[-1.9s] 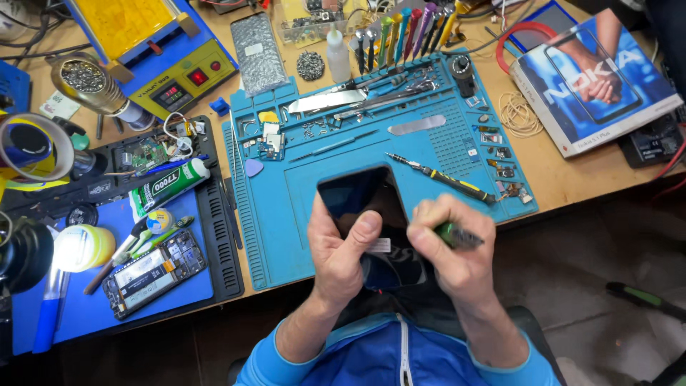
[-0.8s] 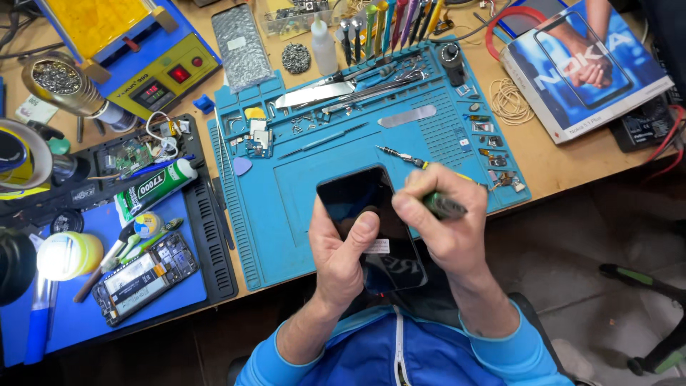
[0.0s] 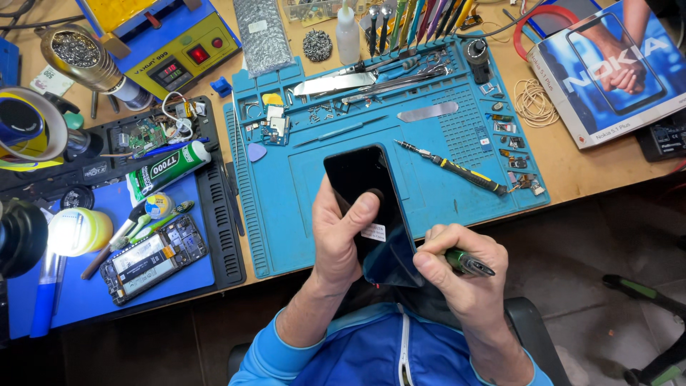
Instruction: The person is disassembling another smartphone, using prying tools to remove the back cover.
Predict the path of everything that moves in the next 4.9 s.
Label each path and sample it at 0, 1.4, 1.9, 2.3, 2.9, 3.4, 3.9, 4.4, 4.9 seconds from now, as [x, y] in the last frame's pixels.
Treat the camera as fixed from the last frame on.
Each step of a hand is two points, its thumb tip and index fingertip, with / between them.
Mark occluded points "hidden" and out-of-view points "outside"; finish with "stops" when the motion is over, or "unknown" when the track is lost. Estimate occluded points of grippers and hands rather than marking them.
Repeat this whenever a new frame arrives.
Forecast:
blue-edged smartphone with black screen: [374, 218] [395, 235] [392, 228] [391, 229] [401, 235] [395, 234] [401, 244] [390, 235] [394, 229]
green-handled prying tool: [464, 262] [479, 231] [476, 250] [474, 256] [486, 232] [483, 261] [491, 229] [479, 256] [483, 243]
left hand: [373, 197]/[366, 162] [416, 226]/[398, 197] [408, 213]/[390, 188] [409, 218]/[390, 179] [415, 228]/[400, 187] [412, 226]/[395, 193] [417, 235]/[401, 194] [407, 230]/[391, 187] [412, 228]/[391, 199]
right hand: [416, 255]/[423, 262] [429, 215]/[443, 229] [430, 231]/[443, 245] [430, 236]/[449, 251] [436, 218]/[451, 232] [436, 240]/[450, 249] [437, 216]/[454, 228] [432, 236]/[447, 246] [432, 230]/[449, 241]

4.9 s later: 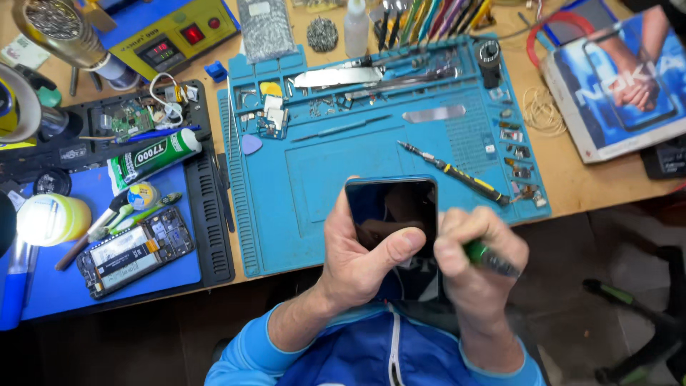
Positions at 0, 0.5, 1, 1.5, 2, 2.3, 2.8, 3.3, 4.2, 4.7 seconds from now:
blue-edged smartphone with black screen: [396, 238] [377, 234] [381, 246] [378, 247] [391, 256] [388, 250] [401, 254] stops
green-handled prying tool: [488, 257] [498, 266] [455, 247] [446, 250] [460, 208] [448, 227] [476, 215] [476, 204] [484, 219] [478, 224]
left hand: [415, 239]/[393, 206] [381, 211]/[377, 175] [389, 226]/[389, 189] [390, 230]/[383, 200] [412, 242]/[402, 205] [413, 240]/[401, 203] [416, 246]/[413, 205] stops
right hand: [436, 241]/[452, 253] [448, 264]/[454, 264] [408, 238]/[423, 235] [395, 276]/[416, 253] [413, 241]/[426, 213] [415, 262]/[421, 222] [436, 253]/[442, 203] [435, 242]/[441, 193] [441, 252]/[451, 202] [438, 259]/[445, 203]

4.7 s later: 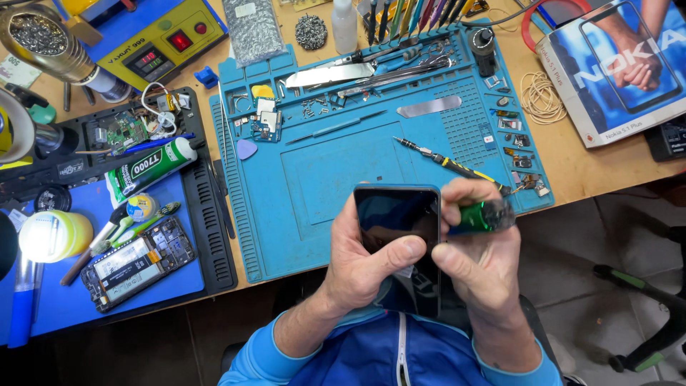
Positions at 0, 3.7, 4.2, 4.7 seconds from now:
blue-edged smartphone with black screen: [400, 249] hidden outside outside
green-handled prying tool: [481, 217] outside outside outside
right hand: [441, 254]/[446, 196] outside outside outside

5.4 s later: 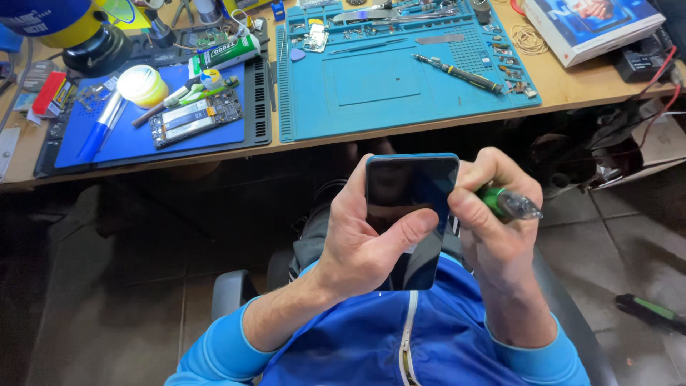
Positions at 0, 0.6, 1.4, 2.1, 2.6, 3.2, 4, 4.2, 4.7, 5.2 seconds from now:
blue-edged smartphone with black screen: [408, 221] [399, 218] [397, 218] [405, 224] [399, 222] [379, 201] [395, 208] [373, 181] [366, 176] [378, 184]
green-handled prying tool: [506, 203] [498, 202] [489, 230] [508, 198] [500, 195] [463, 226] [470, 188] [469, 245] [468, 247] [474, 243]
left hand: [436, 216]/[419, 180] [426, 215]/[410, 179] [423, 215]/[404, 183] [429, 216]/[418, 178] [422, 212]/[407, 170] [396, 175]/[384, 144] [412, 181]/[397, 164] [384, 151]/[369, 141] [375, 144]/[361, 133] [389, 165]/[366, 129]
right hand: [454, 192]/[471, 201] [446, 193]/[463, 200] [441, 223]/[454, 224] [455, 187]/[470, 188] [448, 183]/[464, 188] [418, 216]/[437, 228] [426, 178]/[438, 190] [422, 239]/[437, 246] [419, 241]/[429, 232] [429, 231]/[444, 252]

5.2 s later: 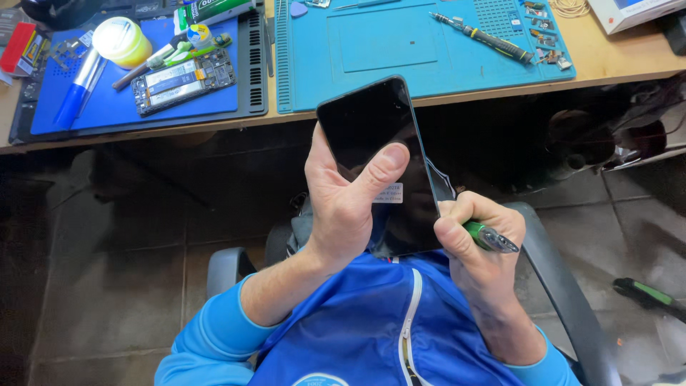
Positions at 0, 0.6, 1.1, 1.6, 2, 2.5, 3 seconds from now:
blue-edged smartphone with black screen: [384, 168] [439, 224] [458, 220] [448, 215] [455, 220] [419, 130] [381, 75]
green-handled prying tool: [488, 236] [555, 196] [572, 212] [565, 212] [540, 206] [499, 96] [473, 52]
left hand: [398, 147]/[373, 103] [468, 224]/[444, 195] [457, 247]/[437, 224] [448, 243]/[430, 219] [454, 252]/[440, 218] [423, 155]/[403, 136] [394, 76]/[401, 70]
right hand: [438, 221]/[452, 244] [503, 172]/[505, 197] [485, 209]/[494, 218] [479, 206]/[489, 218] [460, 198]/[478, 213] [445, 111]/[450, 126] [434, 48]/[434, 53]

